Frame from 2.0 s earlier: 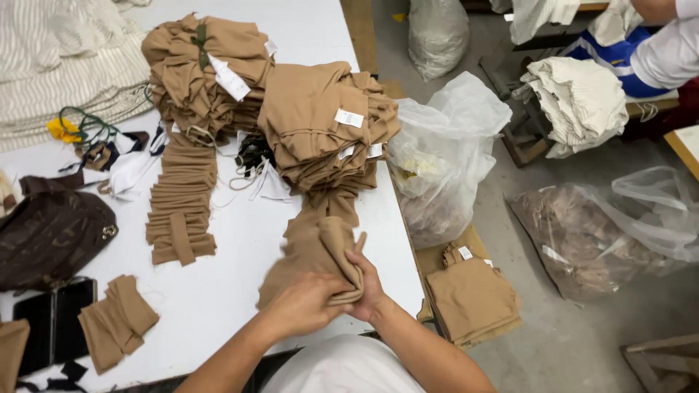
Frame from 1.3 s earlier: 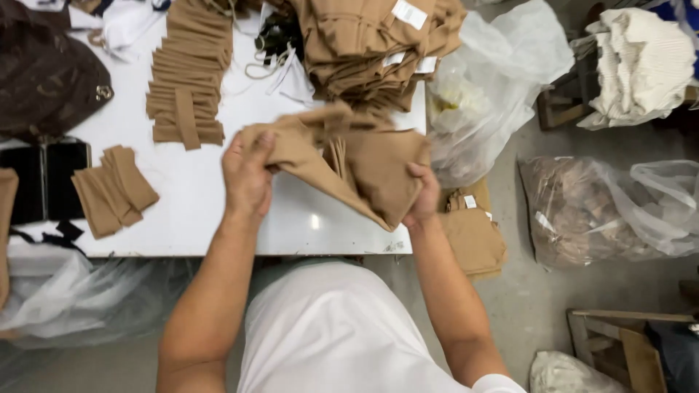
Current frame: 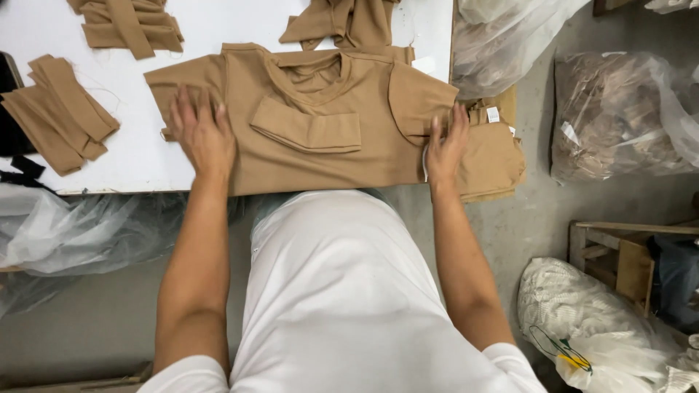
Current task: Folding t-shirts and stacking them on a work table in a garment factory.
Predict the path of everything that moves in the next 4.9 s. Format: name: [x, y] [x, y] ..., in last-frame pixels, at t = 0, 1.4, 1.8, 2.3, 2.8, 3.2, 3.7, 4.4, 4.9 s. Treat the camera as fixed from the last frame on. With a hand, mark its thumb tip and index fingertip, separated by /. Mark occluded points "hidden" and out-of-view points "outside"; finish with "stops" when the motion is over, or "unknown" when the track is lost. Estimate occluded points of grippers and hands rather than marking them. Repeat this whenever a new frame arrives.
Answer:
tan t-shirt: [311, 136] [321, 125] [313, 112] [312, 115] [319, 118] [313, 116] [302, 116] [290, 113] [311, 115]
long tan fabric strip: [307, 128] [282, 113] [330, 125] [324, 129] [276, 146] stops
left hand: [220, 109]/[205, 96] [267, 98]/[251, 89] [286, 99]/[269, 90] [220, 126]/[207, 127] [220, 139]/[194, 129] [314, 132]/[312, 117] [357, 139]/[358, 128] [382, 133]/[368, 119] [355, 183]/[367, 155]
right hand: [432, 120]/[450, 106] [467, 90]/[466, 95] [438, 104]/[436, 105] [429, 127]/[436, 122] [445, 133]/[452, 119] [459, 82]/[460, 94] [375, 123]/[373, 111] [378, 137]/[384, 118] [429, 100]/[429, 97]

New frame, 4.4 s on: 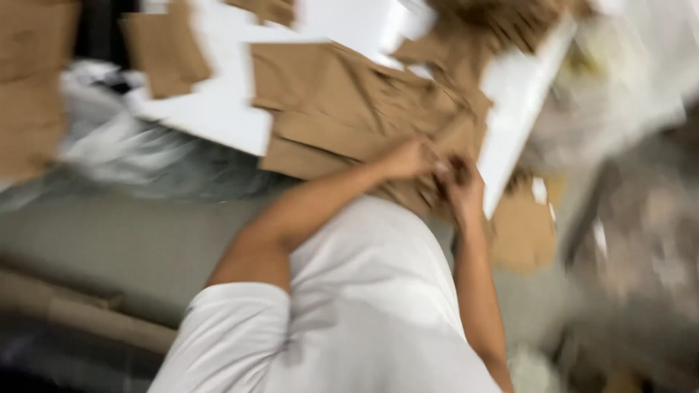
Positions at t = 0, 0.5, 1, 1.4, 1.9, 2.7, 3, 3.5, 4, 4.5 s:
tan t-shirt: [366, 118] [380, 127] [366, 124] [360, 122] [374, 130] [372, 126] stops
left hand: [443, 166]/[433, 149] [396, 202]/[417, 181] [412, 198]/[415, 184] [443, 159]/[440, 151] [446, 156]/[446, 145] [433, 128]/[433, 131] [436, 130]/[433, 129] [424, 162]/[441, 136] [422, 169]/[440, 135] [432, 169]/[442, 138]
right hand: [437, 168]/[448, 153] [497, 153]/[497, 150] [484, 166]/[484, 165] [489, 158]/[483, 154] [475, 155]/[461, 151] [459, 158]/[457, 141] [454, 167]/[460, 139] [458, 168]/[470, 141] [452, 154]/[473, 143] [461, 161]/[452, 150]

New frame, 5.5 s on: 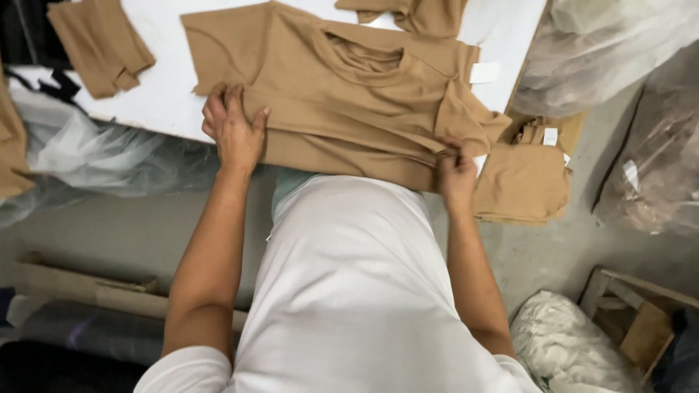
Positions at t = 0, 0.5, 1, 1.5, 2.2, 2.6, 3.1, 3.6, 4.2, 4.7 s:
tan t-shirt: [349, 100] [328, 102] [328, 102] [328, 102] [328, 102] [328, 102] [358, 108] [355, 104] [348, 99] [343, 95]
long tan fabric strip: [349, 129] [342, 130] [372, 131] [290, 175] [101, 190] [85, 83] [188, 101] [285, 103] stops
left hand: [268, 114]/[243, 92] [241, 106]/[230, 105] [386, 162]/[386, 153] [260, 228]/[271, 183] [120, 181]/[125, 167] [90, 116]/[85, 114] [207, 112]/[202, 94] [299, 146]/[292, 136] [215, 64]/[205, 67] [316, 117]/[308, 104]
right hand: [442, 161]/[444, 140] [462, 161]/[473, 140] [426, 133]/[425, 117] [351, 145]/[343, 109] [241, 171]/[243, 143] [238, 229]/[242, 200] [418, 163]/[442, 155] [440, 156]/[466, 160] [410, 133]/[426, 122] [351, 112]/[344, 105]

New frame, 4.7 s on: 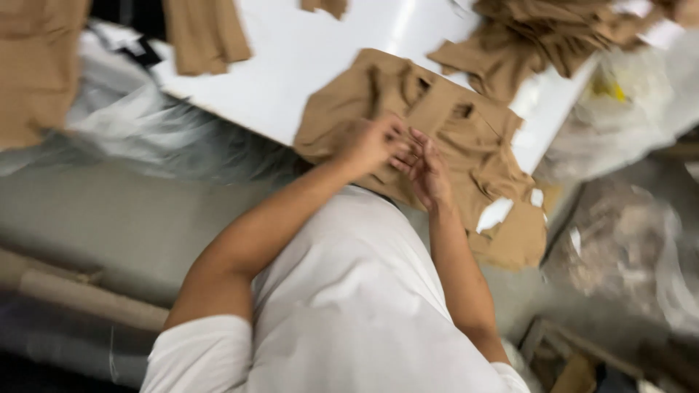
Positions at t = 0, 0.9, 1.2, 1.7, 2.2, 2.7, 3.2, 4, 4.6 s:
tan t-shirt: [404, 126] [414, 131] [412, 133] [403, 130] [411, 134] [428, 137] [457, 139] [403, 123] [386, 107]
long tan fabric strip: [428, 111] [428, 111] [428, 111] [428, 111] [428, 111] [407, 131] hidden hidden hidden
tan t-shirt with loose cuff pieces: [38, 71] [38, 71] [38, 71] [38, 71] [38, 71] [38, 71] [38, 71] [38, 71] outside
left hand: [403, 140]/[399, 128] [393, 137]/[392, 127] [402, 165]/[397, 134] [306, 96]/[292, 77] [328, 121]/[314, 108] [368, 123]/[360, 102] [477, 196]/[500, 168] [355, 132]/[366, 117] [39, 120]/[45, 133]
right hand: [424, 142]/[413, 134] [402, 147]/[406, 149] [416, 153]/[414, 166] [440, 161]/[459, 149] [468, 185]/[485, 183] [485, 169]/[487, 159] [488, 171]/[482, 161] [427, 163]/[396, 120] [360, 116]/[331, 82]

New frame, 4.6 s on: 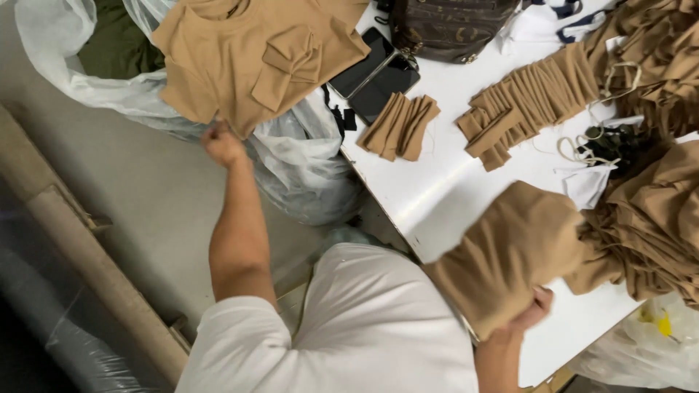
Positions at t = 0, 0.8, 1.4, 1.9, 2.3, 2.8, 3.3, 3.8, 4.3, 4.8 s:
tan t-shirt: [508, 257] [533, 291] [474, 220] [339, 79] [304, 51] [294, 38] [292, 15] [306, 40] [308, 70] [288, 56]
tan t-shirt with loose cuff pieces: [257, 60] [253, 43] [296, 41] hidden hidden hidden hidden hidden hidden hidden
left hand: [232, 117]/[224, 125] [244, 60]/[223, 56] [413, 204]/[429, 185] [309, 60]/[296, 44] [292, 81]/[264, 75] [295, 77]/[267, 75] outside [266, 9]/outside [294, 32]/[276, 19] [325, 51]/[317, 26]
right hand: [503, 260]/[485, 222] [503, 253]/[486, 212] [506, 247]/[487, 201] [396, 90]/[389, 80] [420, 180]/[434, 166] [483, 310]/[499, 308] [491, 308]/[504, 298] [491, 306]/[505, 299] [491, 309]/[506, 301] [471, 306]/[498, 304]

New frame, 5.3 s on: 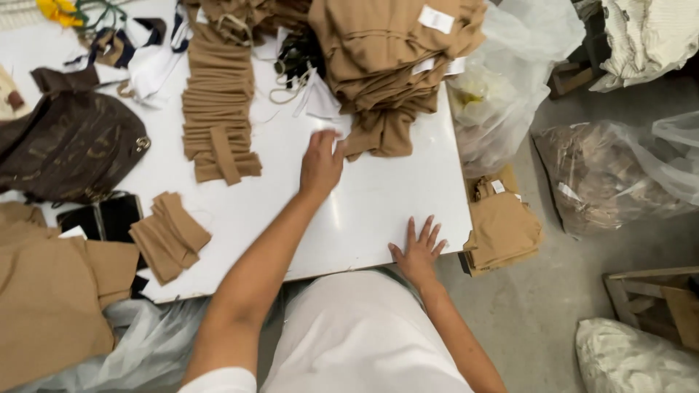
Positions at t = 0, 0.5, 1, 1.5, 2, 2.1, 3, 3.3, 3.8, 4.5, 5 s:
tan t-shirt: [388, 31] outside outside outside outside outside [430, 162] [382, 208] [374, 204] [345, 214] [350, 214]
left hand: [343, 143]/[338, 136] outside outside outside outside outside [421, 194]/[425, 199] [369, 255]/[369, 246] [412, 213]/[394, 196] [241, 232]/[229, 225] [247, 233]/[234, 225]
right hand: [388, 247]/[408, 220] [391, 246]/[418, 218] [386, 255]/[412, 227] [393, 252]/[418, 225] [391, 251]/[416, 224] [392, 249]/[417, 224] [436, 170]/[418, 121] [451, 178]/[416, 181] [428, 193]/[413, 192] [430, 192]/[439, 181] [442, 187]/[450, 186]

